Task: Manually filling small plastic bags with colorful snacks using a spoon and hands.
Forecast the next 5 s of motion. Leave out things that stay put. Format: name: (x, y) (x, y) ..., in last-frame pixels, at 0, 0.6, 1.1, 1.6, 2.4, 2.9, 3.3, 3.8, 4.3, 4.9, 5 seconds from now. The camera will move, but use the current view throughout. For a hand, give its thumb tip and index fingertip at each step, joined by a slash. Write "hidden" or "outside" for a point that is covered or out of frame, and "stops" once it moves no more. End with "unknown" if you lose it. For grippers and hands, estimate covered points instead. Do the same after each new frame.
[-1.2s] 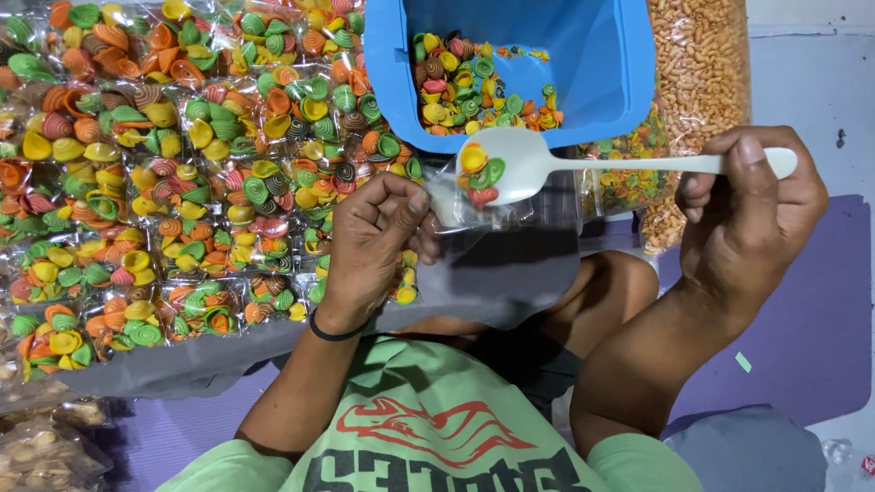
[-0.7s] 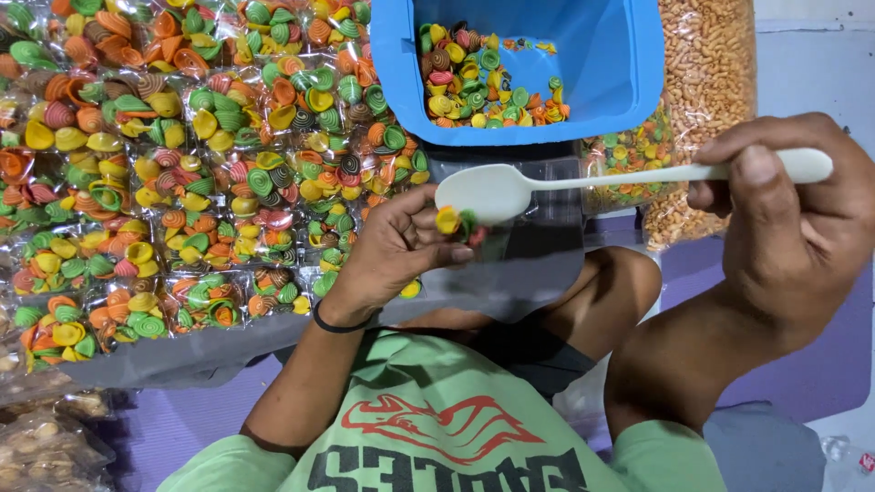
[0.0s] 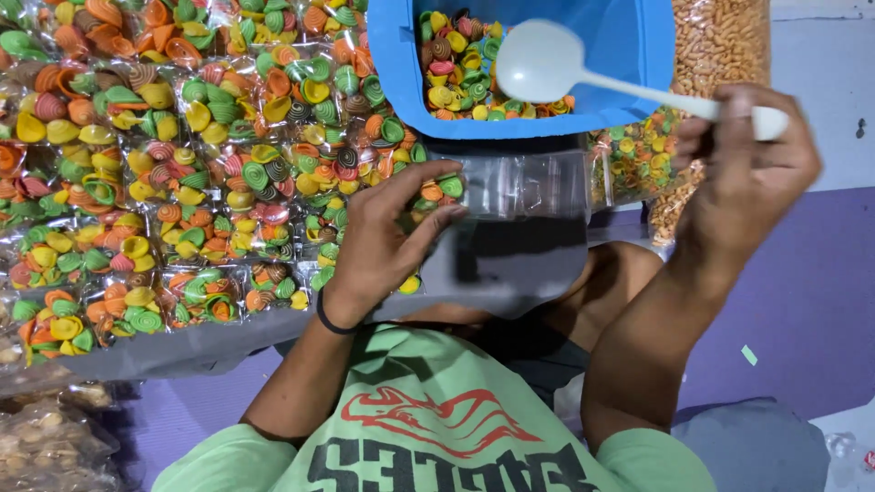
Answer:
white plastic spoon: (618, 86) (600, 85) (600, 85) (600, 85) (600, 85) (600, 85) (600, 85) (600, 85) (602, 44) (612, 4) (608, 11)
small clear plastic bag: (437, 198) (449, 233) (416, 329) (387, 392) (361, 389) (391, 366) (422, 332) (437, 279) (412, 247) (413, 209) (410, 205)
yellow snack piece: hidden hidden hidden hidden hidden (463, 362) (439, 287) hidden hidden hidden hidden
left hand: (458, 210)/(457, 167) (445, 195)/(458, 192) (406, 279)/(425, 271) (389, 341)/(407, 339) (342, 352)/(373, 313) (383, 352)/(379, 297) (418, 326)/(417, 261) (429, 273)/(435, 216) (424, 241)/(432, 192) (446, 230)/(424, 135) (444, 229)/(417, 130)
right hand: (730, 96)/(722, 93) (500, 338)/(484, 345) (436, 334)/(434, 332) (403, 325)/(392, 318) (454, 358)/(444, 357) (468, 363)/(480, 359) (460, 290)/(452, 290) (457, 287)/(463, 239) (733, 48)/(766, 31) outside outside

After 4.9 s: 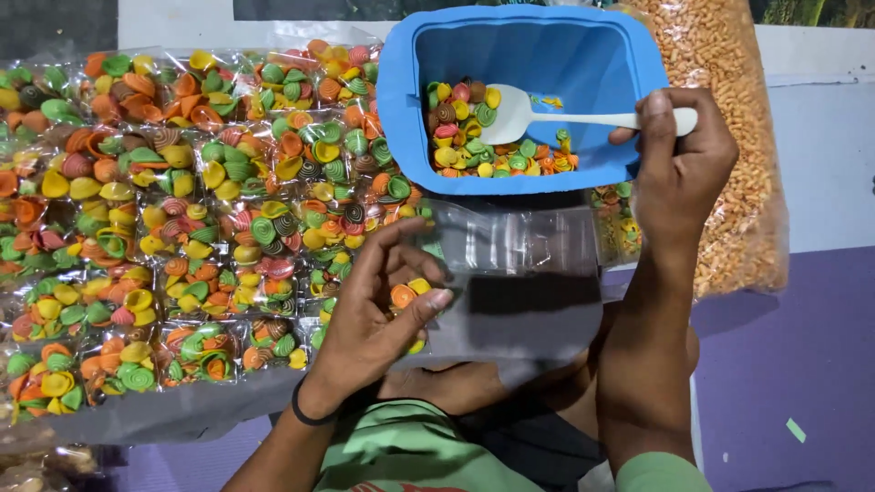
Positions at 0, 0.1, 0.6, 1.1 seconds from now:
white plastic spoon: (574, 118) (572, 121) (596, 118) (587, 158)
spoonful of green and yellow snacks: (485, 108) (486, 114) (489, 116) (460, 177)
right hand: (652, 98)/(641, 109) (660, 96)/(650, 108) (719, 96)/(709, 105) (752, 126)/(751, 115)

